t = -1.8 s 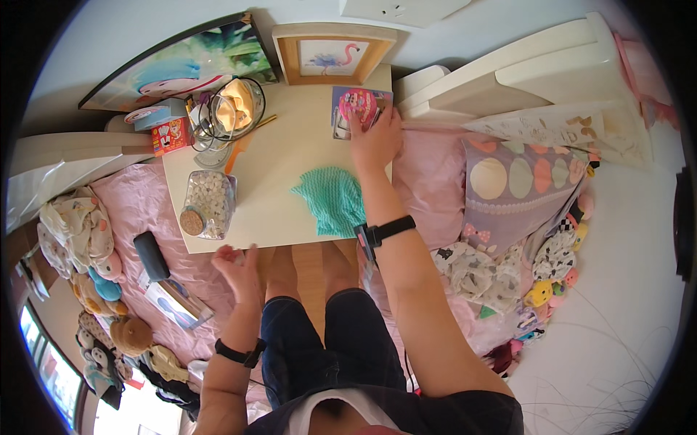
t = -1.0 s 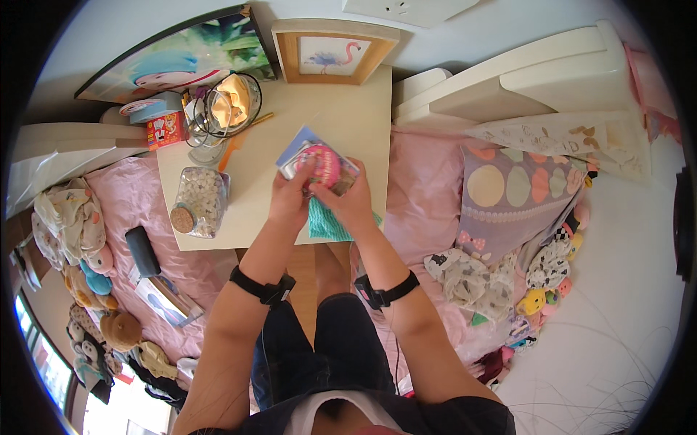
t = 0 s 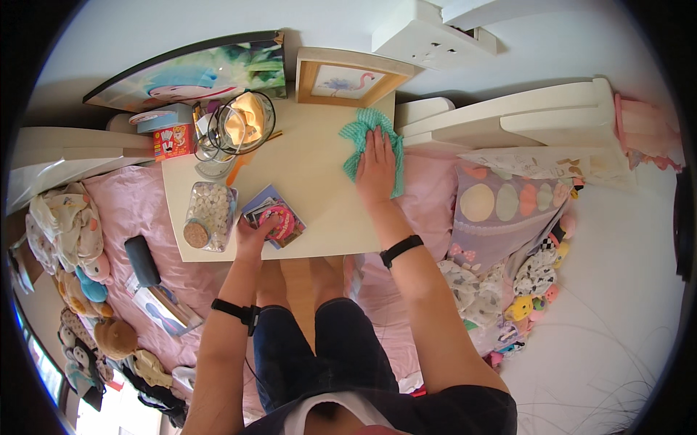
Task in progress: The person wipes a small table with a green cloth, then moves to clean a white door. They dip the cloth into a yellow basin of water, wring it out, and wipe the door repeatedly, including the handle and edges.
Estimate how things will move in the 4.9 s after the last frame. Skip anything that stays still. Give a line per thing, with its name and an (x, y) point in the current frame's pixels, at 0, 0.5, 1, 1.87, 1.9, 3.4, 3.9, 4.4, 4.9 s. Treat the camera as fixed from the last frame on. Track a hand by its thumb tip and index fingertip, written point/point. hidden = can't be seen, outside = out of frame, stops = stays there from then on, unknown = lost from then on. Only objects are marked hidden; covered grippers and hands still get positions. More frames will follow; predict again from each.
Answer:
green striped cloth: (370, 141) (388, 125) (330, 234) (273, 235) (270, 233) (369, 140) (368, 228) (390, 232) (356, 196)
stack of cards with round pink item: (274, 217) (274, 217) (275, 235) (253, 266) (252, 266) (282, 258) (293, 248) (291, 252) (280, 270)
wooden framed flamingo picture: (348, 79) (348, 79) (348, 79) (348, 79) (348, 79) (348, 79) (327, 201) (307, 234) (296, 259)
left hand: (277, 217)/(264, 201) (274, 217)/(266, 204) (276, 236)/(267, 219) (255, 271)/(251, 247) (254, 272)/(250, 248) (280, 264)/(280, 242) (304, 261)/(298, 238) (302, 262)/(289, 233) (291, 281)/(280, 255)
right hand: (362, 151)/(370, 129) (374, 119)/(389, 99) (330, 228)/(318, 216) (294, 233)/(276, 219) (295, 234)/(277, 221) (371, 113)/(390, 100) (366, 200)/(369, 189) (390, 200)/(390, 179) (374, 182)/(365, 166)

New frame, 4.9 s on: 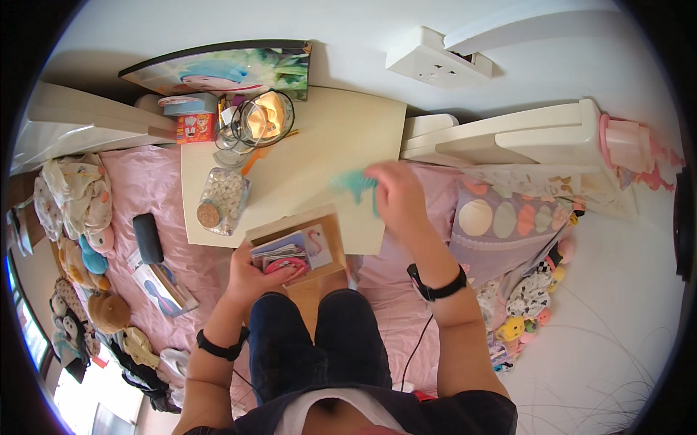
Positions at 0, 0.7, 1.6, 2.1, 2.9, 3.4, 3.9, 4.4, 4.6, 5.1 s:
green striped cloth: (359, 187) (353, 111) (362, 149) (288, 292) (323, 272) (383, 296) (383, 243) (386, 146) (382, 136) (369, 188)
stack of cards with round pink item: (282, 259) (263, 268) (202, 294) (209, 293) (222, 291) (280, 267) (301, 228) (289, 232) (294, 232) (296, 215)
wooden framed flamingo picture: (300, 248) (281, 251) (239, 287) (209, 292) (264, 288) (312, 264) (350, 201) (359, 97) stops
left hand: (292, 270)/(284, 245) (270, 278)/(264, 252) (186, 307)/(189, 257) (174, 262)/(191, 255) (197, 281)/(213, 246) (281, 284)/(284, 253) (307, 245)/(309, 212) (292, 248)/(289, 198) (300, 242)/(293, 204) (293, 216)/(292, 201)
right hand: (379, 187)/(371, 171) (331, 116)/(315, 99) (361, 176)/(357, 150) (289, 288)/(280, 285) (339, 247)/(335, 239) (353, 298)/(340, 265) (366, 217)/(365, 199) (380, 116)/(387, 108) (381, 109)/(390, 106) (367, 163)/(377, 153)

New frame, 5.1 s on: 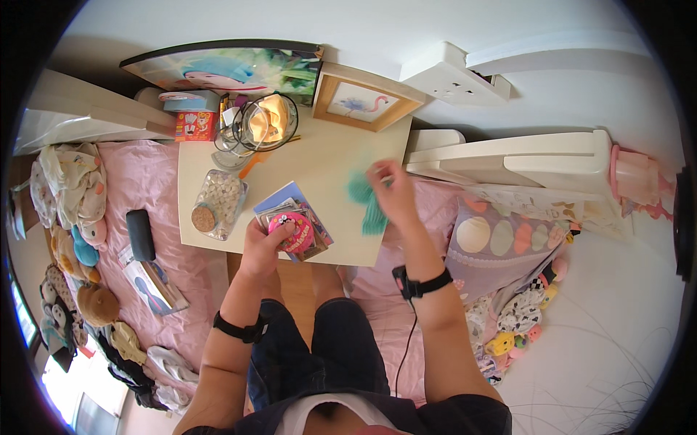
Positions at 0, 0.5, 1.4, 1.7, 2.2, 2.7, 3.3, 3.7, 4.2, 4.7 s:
green striped cloth: (368, 199) (337, 215) stops
stack of cards with round pink item: (293, 223) (332, 198) (391, 151) (391, 151) (393, 151) (394, 150) (392, 148) (389, 158) (380, 175) (382, 167)
cork-lidded glass jar of white pieces: (218, 203) (218, 203) (218, 203) (218, 203) (218, 203) (218, 203) (218, 203) (218, 203) (269, 214) (352, 140)
left hand: (290, 224)/(290, 209) (342, 202)/(327, 186) (319, 221)/(319, 213) (287, 233)/(290, 226) (265, 240)/(268, 232) (252, 260)/(256, 253) (220, 260)/(186, 221) (235, 237)/(193, 210) (262, 240)/(247, 199) (320, 160)/(333, 115)
right hand: (368, 174)/(379, 164) (339, 218)/(345, 203) (389, 158)/(401, 155) (392, 158)/(405, 158) (382, 151)/(413, 161) (375, 155)/(417, 159) (374, 154)/(417, 156) (372, 163)/(414, 164) (368, 190)/(403, 173) (361, 176)/(401, 169)

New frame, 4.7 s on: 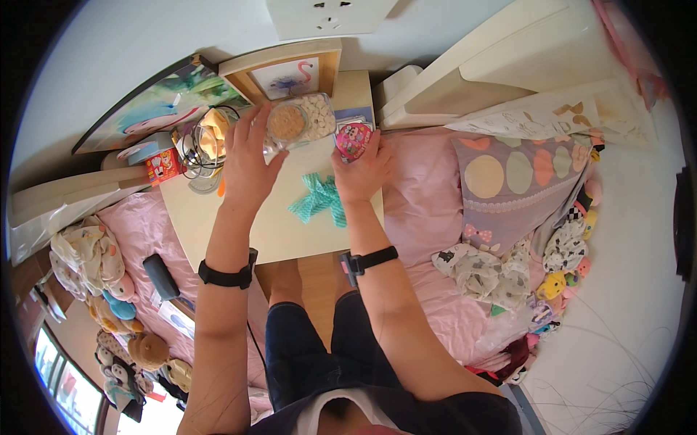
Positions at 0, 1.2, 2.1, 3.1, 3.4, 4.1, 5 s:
green striped cloth: (320, 199) (305, 222) (154, 293) (236, 280) (263, 220) (242, 324) (260, 230)
black zippered case: (161, 277) (165, 266) (195, 318) (194, 281) (189, 277) (191, 250) (180, 214)
stack of books and magazines: (180, 318) (180, 318) (180, 318) (180, 318) (180, 318) (180, 318) (194, 307)
left hand: (281, 152)/(270, 104) (183, 277)/(155, 276) (194, 319)/(205, 298) (184, 293)/(203, 263) (176, 294)/(199, 260) (189, 262)/(194, 243) (194, 319)/(190, 318)
right hand: (340, 151)/(378, 130) (318, 222)/(311, 215) (171, 305)/(163, 281) (247, 260)/(242, 267) (272, 226)/(266, 203) (249, 318)/(233, 308) (243, 274)/(228, 259)

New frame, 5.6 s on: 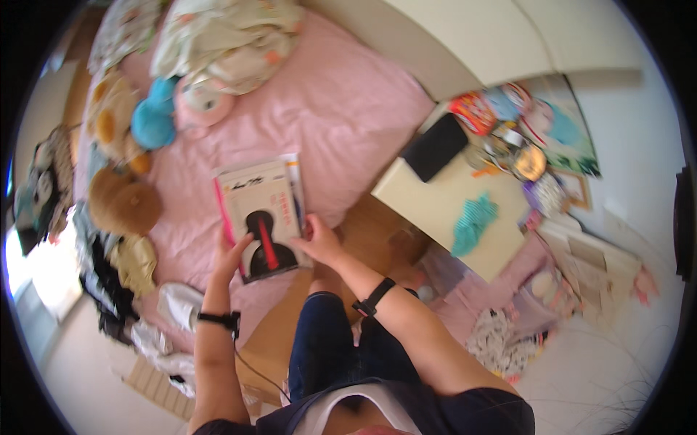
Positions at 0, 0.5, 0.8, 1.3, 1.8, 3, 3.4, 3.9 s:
green striped cloth: (474, 223) (489, 200) (452, 231) (455, 240) (497, 251) (440, 295) (439, 326) (284, 426)
stack of books and magazines: (261, 221) (322, 263) (397, 303) (468, 307) (451, 221) (471, 222) (461, 231) (461, 231)
left hand: (250, 236)/(239, 220) (299, 300)/(284, 259) (364, 337)/(367, 287) (438, 315)/(443, 289) (436, 225)/(433, 196) (449, 243)/(443, 214) (424, 312)/(418, 297) (269, 422)/(273, 421)
right hand: (294, 241)/(306, 220) (469, 201)/(486, 187) (438, 245)/(439, 226) (437, 256)/(438, 242) (479, 262)/(488, 248) (444, 295)/(441, 282) (452, 292)/(423, 301) (295, 403)/(295, 400)

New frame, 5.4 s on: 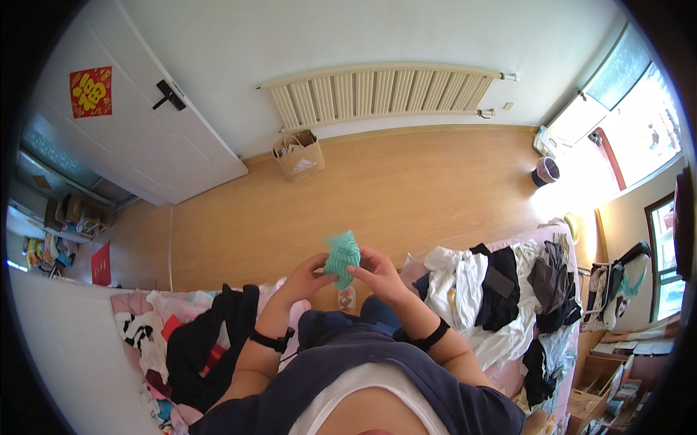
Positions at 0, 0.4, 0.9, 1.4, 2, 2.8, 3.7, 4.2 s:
green striped cloth: (342, 258) (367, 168) (350, 118) (280, 91) (394, 75) (472, 78) (518, 94) (561, 137)
left hand: (331, 271)/(334, 256) (355, 164)/(366, 168) (293, 129)/(297, 130) (260, 125)/(263, 131) (302, 96)/(305, 99) (403, 77)/(404, 80) (500, 86)/(499, 90) (563, 124)/(562, 126)
right hand: (351, 269)/(346, 249) (372, 164)/(371, 157) (344, 109)/(345, 106) (269, 98)/(262, 91) (388, 84)/(384, 75) (468, 85)/(467, 76) (526, 101)/(523, 96) (562, 149)/(560, 148)

